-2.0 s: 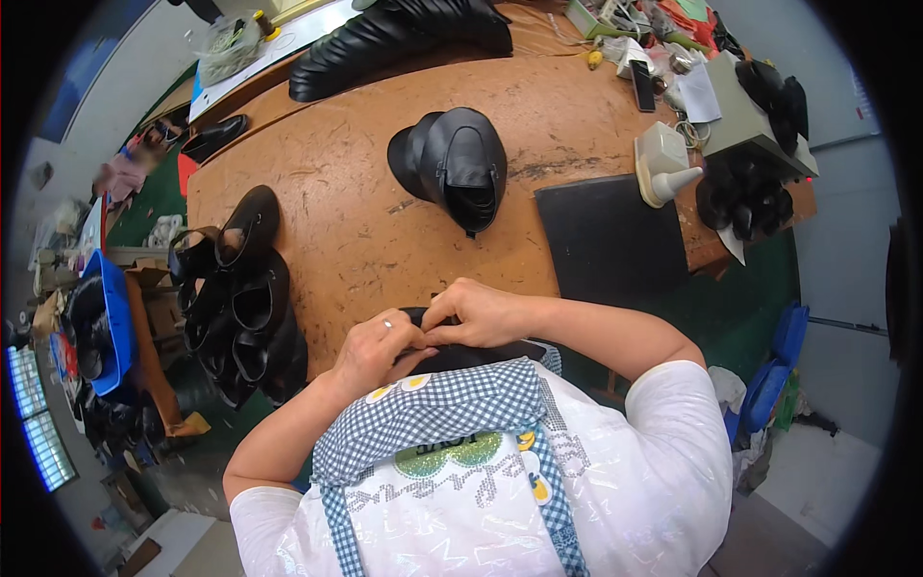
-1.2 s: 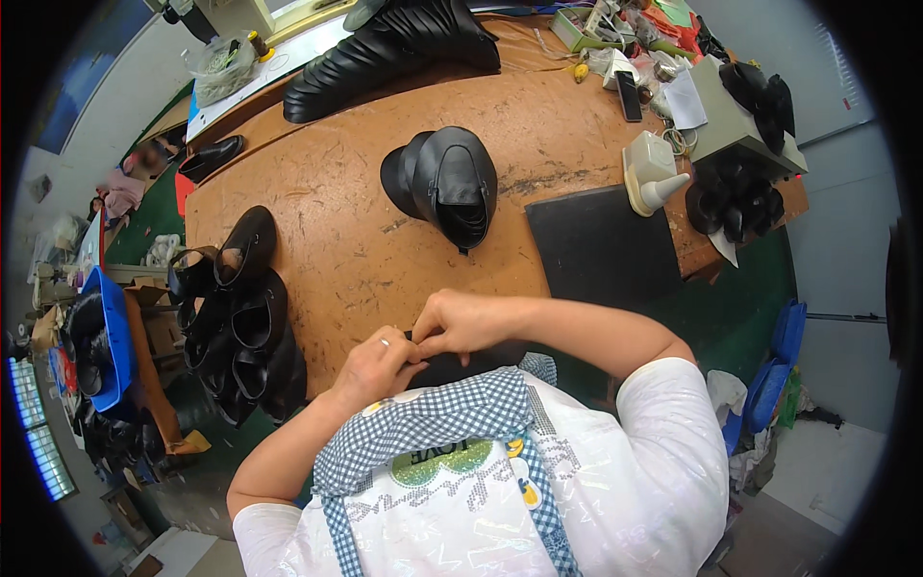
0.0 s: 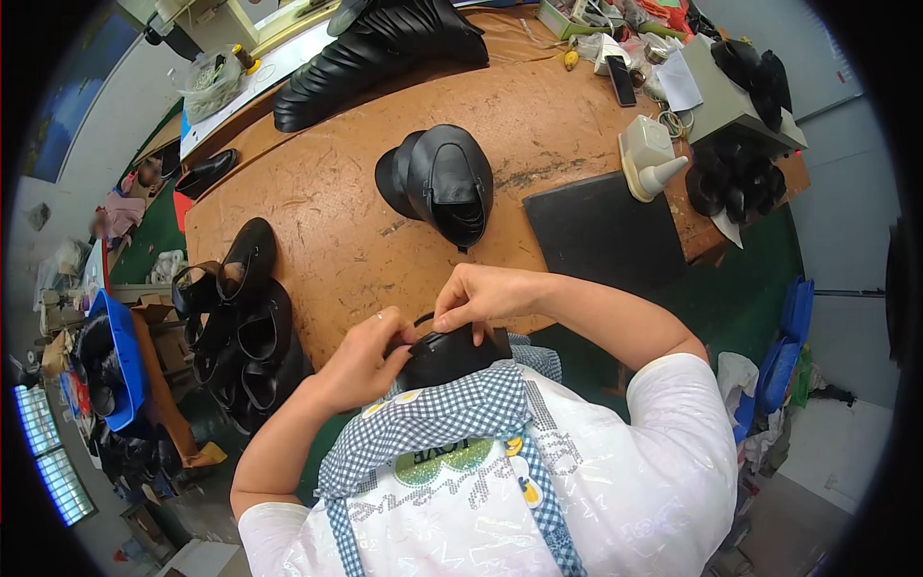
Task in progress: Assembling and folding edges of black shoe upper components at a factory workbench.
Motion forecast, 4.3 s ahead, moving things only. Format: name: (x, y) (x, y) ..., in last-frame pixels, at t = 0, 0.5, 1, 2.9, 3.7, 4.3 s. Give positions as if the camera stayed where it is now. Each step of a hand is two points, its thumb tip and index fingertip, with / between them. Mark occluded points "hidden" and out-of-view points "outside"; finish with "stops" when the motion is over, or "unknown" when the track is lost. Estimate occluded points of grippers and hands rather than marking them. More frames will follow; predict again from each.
black leather shoe upper: (450, 353) (432, 362) (425, 359) (385, 340) (268, 230) (258, 319)
black leather shoe upper: (451, 180) (451, 180) (451, 180) (451, 180) (424, 177) (443, 349)
left hand: (412, 358)/(409, 343) (420, 353)/(407, 343) (417, 357)/(400, 347) (436, 352)/(435, 323) (301, 241)/(298, 240) (425, 354)/(411, 342)
right hand: (434, 332)/(440, 342) (425, 342)/(433, 350) (427, 344)/(428, 339) (466, 297)/(471, 307) (447, 221)/(443, 206) (451, 350)/(472, 319)

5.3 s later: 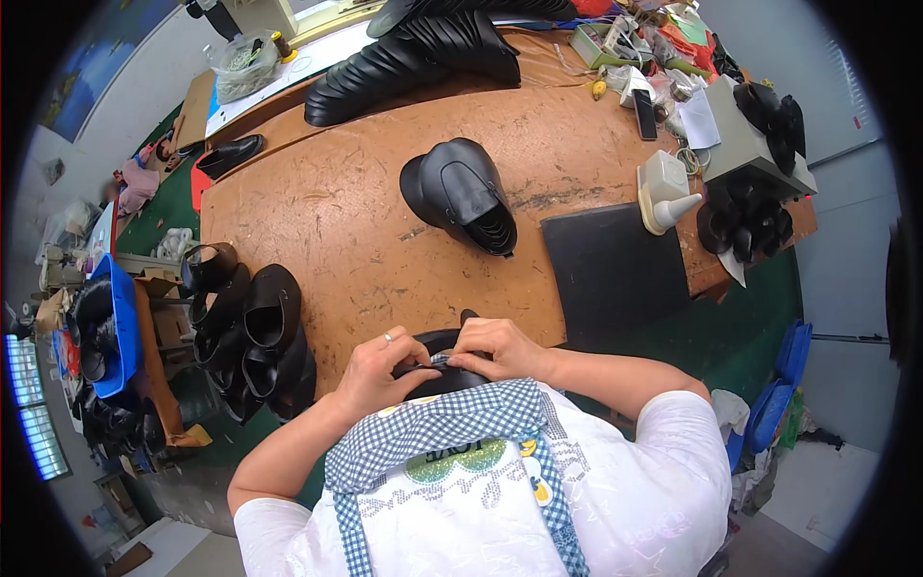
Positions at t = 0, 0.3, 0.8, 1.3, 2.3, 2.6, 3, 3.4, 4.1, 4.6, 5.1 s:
black leather shoe upper: (447, 368) (443, 370) (457, 362) (464, 360) (450, 364) (448, 362) (453, 365) (454, 362) (455, 364) (443, 333) (202, 275)
left hand: (431, 377)/(426, 366) (427, 377)/(415, 365) (410, 373)/(397, 360) (429, 370)/(418, 352) (432, 358)/(418, 345) (434, 352)/(420, 343) (434, 356)/(420, 346) (440, 358)/(426, 345) (434, 362)/(422, 347) (461, 356)/(459, 328) (223, 255)/(218, 252)
right hand: (451, 364)/(451, 357) (440, 366)/(439, 359) (440, 344)/(445, 348) (449, 348)/(452, 355) (442, 345)/(448, 355) (441, 345)/(446, 351) (451, 343)/(450, 338) (451, 338)/(455, 340) (446, 344)/(451, 353) (473, 315)/(476, 324) (482, 248)/(490, 243)

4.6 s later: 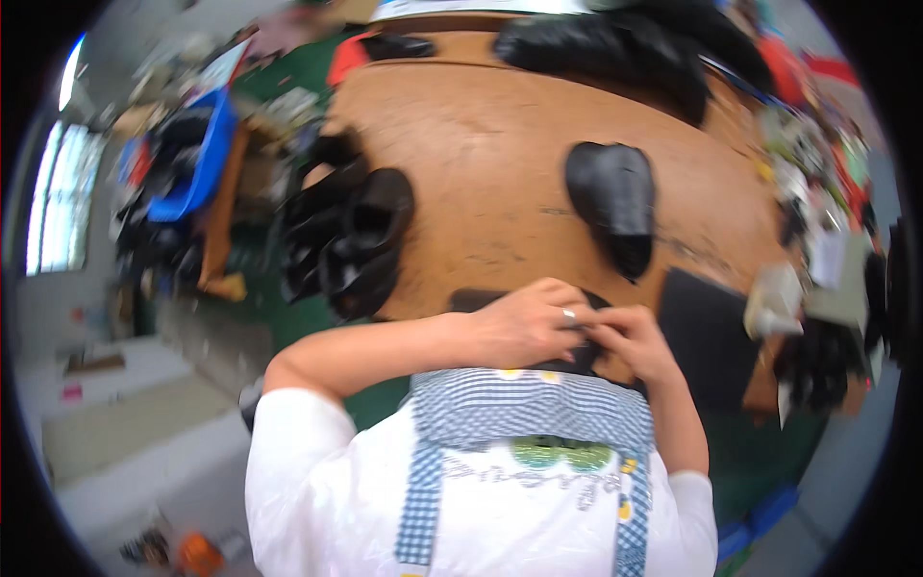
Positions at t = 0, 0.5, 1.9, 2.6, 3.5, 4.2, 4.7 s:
black leather shoe upper: (555, 332) (311, 153) (320, 186) stops
black leather shoe upper: (620, 202) (616, 200) (552, 345) (550, 365) (540, 361) (549, 365) (554, 371)
left hand: (561, 362)/(575, 336) (342, 144)/(337, 138) (542, 344)/(547, 333) (535, 366)/(542, 355) (540, 357)/(535, 340) (560, 353)/(558, 333) (556, 352)/(557, 334)
right hand: (586, 326)/(582, 335) (605, 260)/(613, 258) (558, 355)/(570, 349) (557, 355)/(560, 355) (570, 338)/(573, 345) (585, 336)/(584, 342) (584, 334)/(582, 340)

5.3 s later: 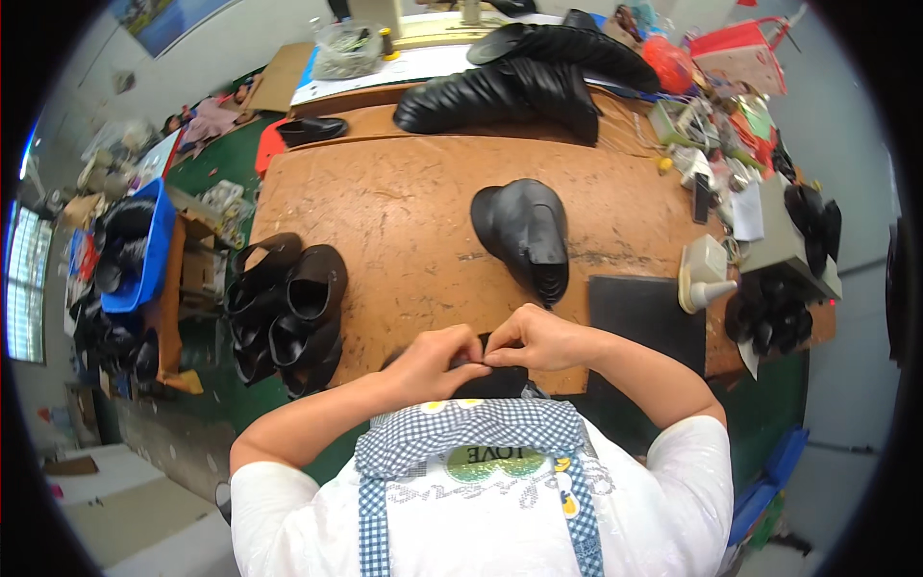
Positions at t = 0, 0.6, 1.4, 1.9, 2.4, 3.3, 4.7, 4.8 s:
black leather shoe upper: (483, 375) (495, 376) (315, 271) (306, 315) hidden hidden hidden hidden
black leather shoe upper: (531, 235) (531, 235) (536, 268) (412, 258) (330, 320) stops
black leather shoe upper: hidden hidden (505, 198) (505, 198) (503, 364) (500, 366) (537, 371) (540, 369)
left hand: (483, 375)/(471, 360) (476, 380)/(465, 365) (355, 290)/(344, 281) (400, 297)/(401, 290) (486, 379)/(481, 362) (492, 376)/(498, 366) (453, 354)/(445, 341) (454, 358)/(446, 344)
right hand: (494, 359)/(495, 358) (492, 362)/(494, 365) (553, 310)/(556, 310) (501, 282)/(502, 262) (504, 395)/(518, 377) (495, 388)/(472, 328) (476, 347)/(477, 352) (483, 348)/(483, 352)

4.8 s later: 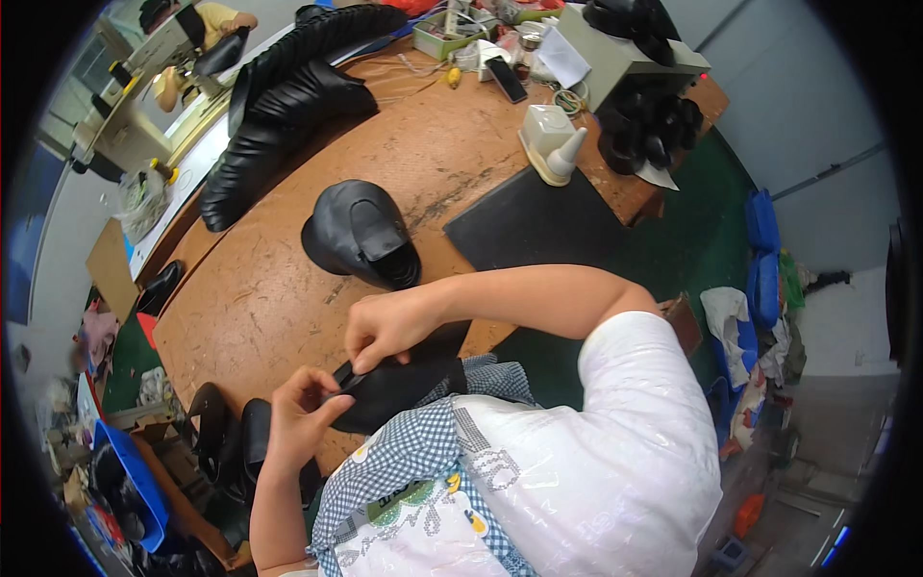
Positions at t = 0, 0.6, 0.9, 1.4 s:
black leather shoe upper: (399, 382) (414, 392) (409, 392) (387, 401)
left hand: (357, 404)/(341, 399) (378, 418)/(365, 405) (371, 415)/(360, 403) (378, 400)/(368, 387)
right hand: (367, 383)/(375, 382) (381, 396)/(387, 400) (383, 388)/(389, 394) (379, 381)/(387, 389)

